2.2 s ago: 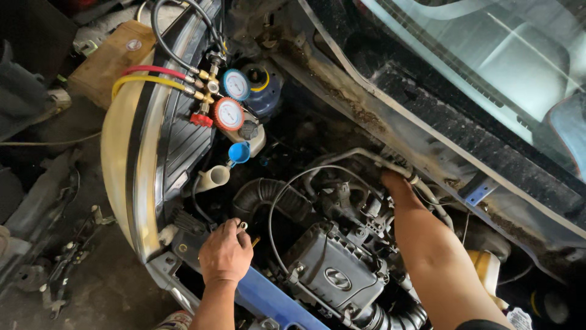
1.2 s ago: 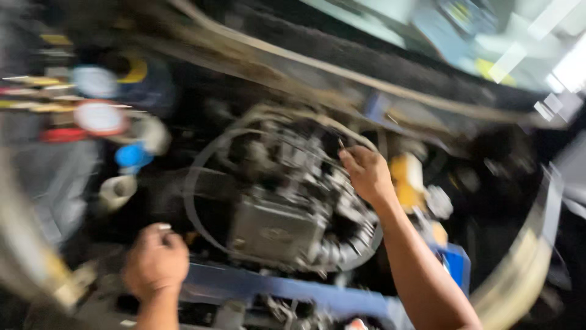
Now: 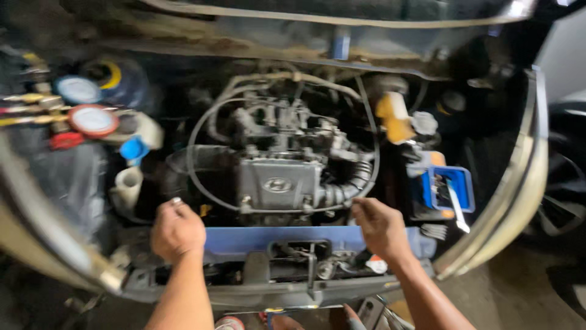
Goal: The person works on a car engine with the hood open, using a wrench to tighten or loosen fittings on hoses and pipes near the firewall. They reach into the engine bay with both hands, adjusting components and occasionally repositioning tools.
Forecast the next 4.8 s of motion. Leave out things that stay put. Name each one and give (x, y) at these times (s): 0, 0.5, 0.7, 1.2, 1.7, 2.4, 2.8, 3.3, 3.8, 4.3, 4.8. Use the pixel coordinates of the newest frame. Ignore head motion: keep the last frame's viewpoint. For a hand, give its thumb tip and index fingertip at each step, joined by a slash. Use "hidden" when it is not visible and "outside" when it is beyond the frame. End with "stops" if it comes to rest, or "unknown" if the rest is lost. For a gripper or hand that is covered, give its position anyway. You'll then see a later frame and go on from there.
small metal socket: (176, 203) (172, 206) (187, 229) (351, 177) hidden hidden hidden hidden hidden hidden hidden
small bolt: (354, 202) (267, 266) (293, 269) hidden hidden hidden hidden hidden hidden hidden hidden
left hand: (176, 200)/(174, 206) (173, 204)/(171, 207) (196, 226)/(196, 222) (267, 232)/(247, 209) (192, 186)/(163, 188) (192, 187)/(160, 187) stops
right hand: (354, 209)/(354, 203) (269, 274)/(266, 267) (298, 275)/(292, 273) (345, 187)/(332, 200) (336, 98)/(328, 85) (329, 96)/(323, 100) (315, 105)/(312, 102) (307, 99)/(305, 93) (303, 96)/(302, 91) stops

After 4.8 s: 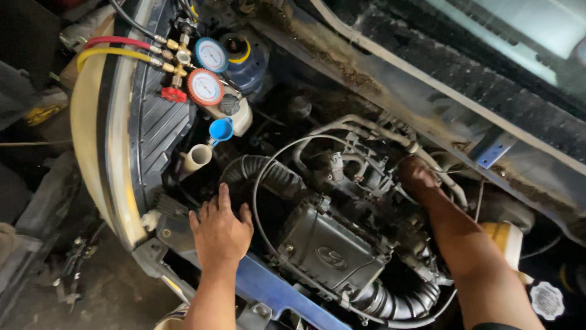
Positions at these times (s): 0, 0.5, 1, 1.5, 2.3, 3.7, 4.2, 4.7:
left hand: (245, 207)/(221, 185) (243, 209)/(220, 186) (243, 210)/(221, 185) (243, 213)/(219, 188) (244, 212)/(220, 186) (384, 141)/(389, 136) (373, 139)/(376, 131) (385, 128)/(374, 135)
right hand: (403, 168)/(406, 162) (397, 165)/(401, 160) (399, 165)/(402, 162) (399, 161)/(404, 157) (402, 164)/(408, 158) (387, 173)/(388, 151) (393, 152)/(384, 134) (380, 151)/(372, 138)

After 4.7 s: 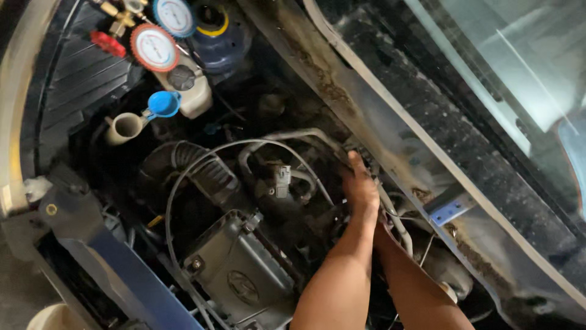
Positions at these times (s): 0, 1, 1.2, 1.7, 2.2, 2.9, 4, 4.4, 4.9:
left hand: (353, 155)/(344, 159) (351, 141)/(344, 158) (350, 147)/(354, 159) outside (118, 262)/(109, 247) (144, 224)/(137, 212) (142, 230)/(136, 220) (142, 230)/(138, 220) (142, 231)/(140, 222)
right hand: (347, 179)/(343, 161) (352, 190)/(347, 174) (355, 189)/(351, 173) (372, 202)/(376, 192) (374, 216)/(371, 210) (368, 204)/(375, 197) (359, 199)/(365, 190) (357, 202)/(364, 192) (353, 196)/(358, 189)

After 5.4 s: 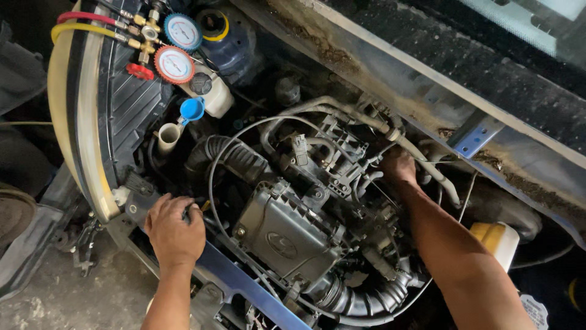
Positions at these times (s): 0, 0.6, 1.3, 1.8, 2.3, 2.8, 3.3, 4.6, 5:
right hand: (383, 158)/(387, 150) (388, 154)/(392, 147) (386, 163)/(387, 158) (395, 167)/(395, 161) (399, 165)/(400, 159) (396, 161)/(400, 148) (395, 151)/(399, 142) (394, 158)/(401, 148) (394, 154)/(399, 153)

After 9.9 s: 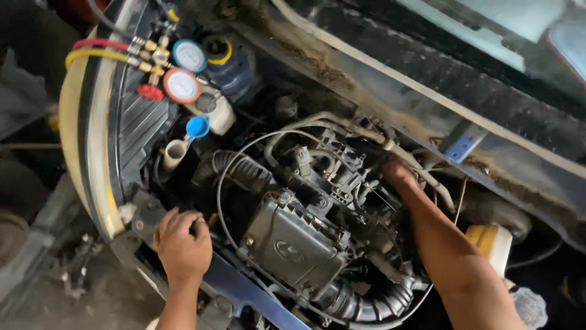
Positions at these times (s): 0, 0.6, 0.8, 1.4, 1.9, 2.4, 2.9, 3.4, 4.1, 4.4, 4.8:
left hand: (198, 220)/(198, 216) (332, 207)/(326, 185) (374, 118)/(377, 126) (350, 120)/(367, 114) (349, 118)/(366, 116) (352, 115)/(370, 113) (350, 115)/(368, 113) (349, 113)/(367, 114) (354, 115)/(366, 116) stops
right hand: (385, 159)/(390, 157) (383, 168)/(383, 165) (377, 167)/(380, 161) (366, 165)/(368, 162) (373, 158)/(372, 156) (374, 162)/(376, 154) (374, 158)/(377, 149) (375, 158)/(377, 149) (372, 155)/(373, 147) (375, 153)/(375, 146) (379, 155)/(379, 149)

